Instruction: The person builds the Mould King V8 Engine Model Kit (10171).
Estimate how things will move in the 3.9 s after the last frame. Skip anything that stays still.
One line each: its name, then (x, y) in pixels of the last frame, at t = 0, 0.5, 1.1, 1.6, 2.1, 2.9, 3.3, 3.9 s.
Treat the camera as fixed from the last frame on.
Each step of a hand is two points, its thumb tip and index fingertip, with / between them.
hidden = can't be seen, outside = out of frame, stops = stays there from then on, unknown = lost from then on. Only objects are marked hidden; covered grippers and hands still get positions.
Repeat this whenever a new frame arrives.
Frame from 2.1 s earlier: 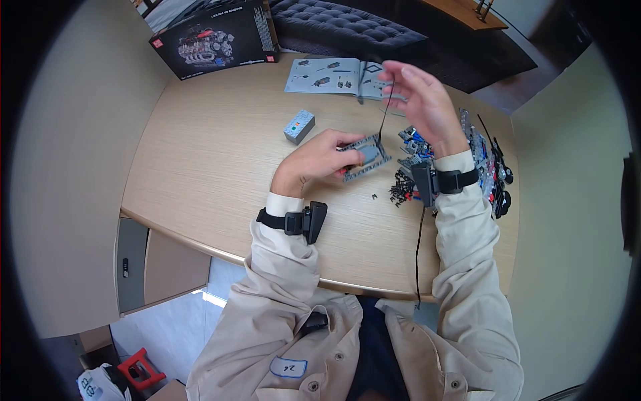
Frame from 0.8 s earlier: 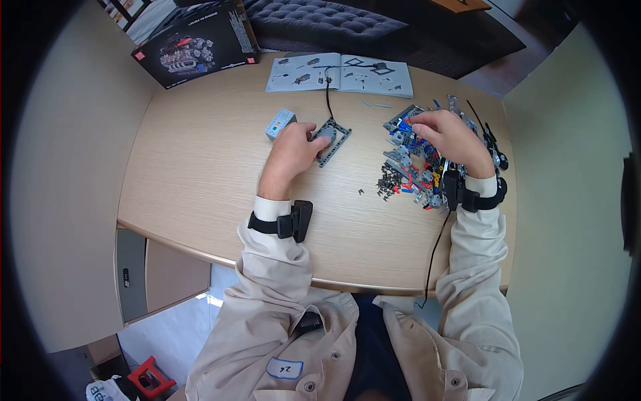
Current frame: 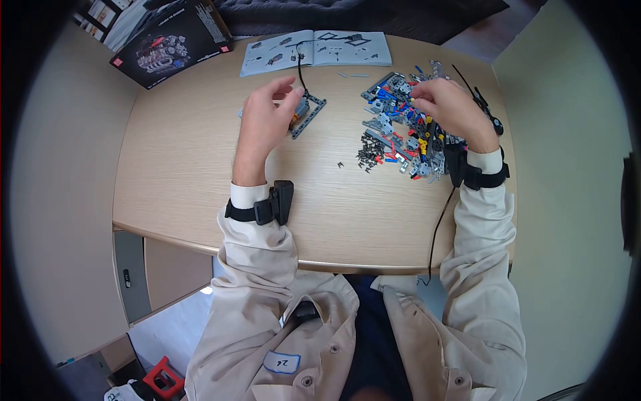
left hand: (299, 89)/(290, 79) (394, 107)/(387, 102) (378, 101)/(378, 104) (379, 101)/(379, 107) (381, 101)/(382, 106) (377, 104)/(379, 108) (378, 105)/(380, 108) (381, 108)/(383, 112)
right hand: (417, 98)/(417, 91) (418, 130)/(415, 125) (419, 138)/(417, 138) (424, 131)/(421, 128) (420, 118)/(417, 94) (427, 123)/(415, 102) (427, 119)/(419, 105) (414, 110)/(413, 105)

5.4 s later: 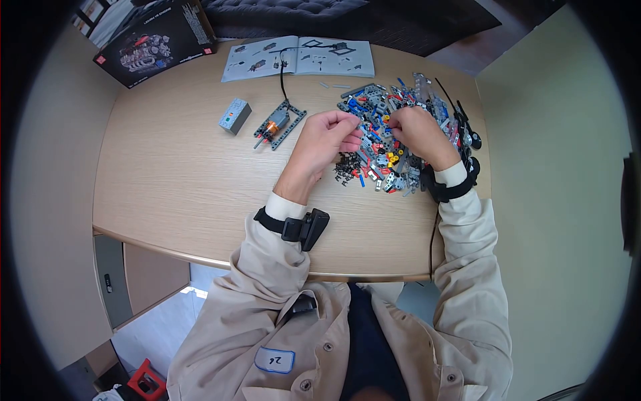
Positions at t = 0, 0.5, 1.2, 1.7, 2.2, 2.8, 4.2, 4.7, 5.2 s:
small gray connector piece: hidden hidden hidden (366, 128) (356, 121) (356, 116) (356, 118) (348, 117) hidden
small blue pin: hidden hidden hidden (374, 130) (364, 123) (364, 118) (359, 119) (349, 122) hidden
left hand: (356, 116)/(360, 121) (355, 114)/(360, 119) (356, 115)/(361, 120) (359, 118)/(366, 123) (349, 111)/(357, 115) (343, 109)/(355, 113) (349, 109)/(357, 115) (342, 107)/(347, 110) (353, 114)/(355, 115)
right hand: (397, 128)/(394, 123) (396, 129)/(396, 125) (401, 130)/(400, 128) (384, 130)/(384, 126) (370, 124)/(374, 120) (372, 114)/(370, 110) (364, 119)/(368, 115) (382, 128)/(383, 127) (379, 125)/(377, 123)

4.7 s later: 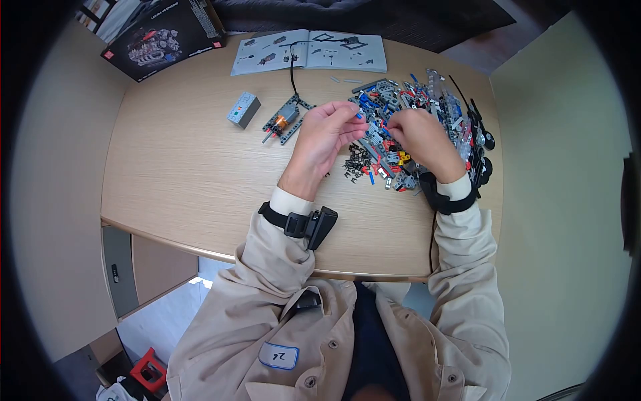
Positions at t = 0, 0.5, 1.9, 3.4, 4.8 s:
small gray connector piece: (359, 112) hidden hidden hidden (374, 121)
left hand: (352, 102)/(357, 106) (364, 110)/(366, 110) (376, 130)/(373, 125) (382, 137)/(380, 136) (370, 115)/(373, 119)
right hand: (393, 125)/(394, 124) (391, 121)/(389, 119) (396, 112)/(397, 114) (383, 124)/(383, 126) (378, 124)/(372, 113)

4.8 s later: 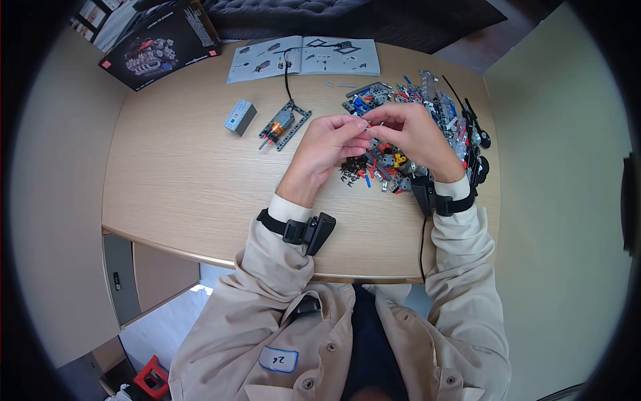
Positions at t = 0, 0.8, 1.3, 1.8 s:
small blue pin: hidden (367, 134) (372, 128) (362, 109)

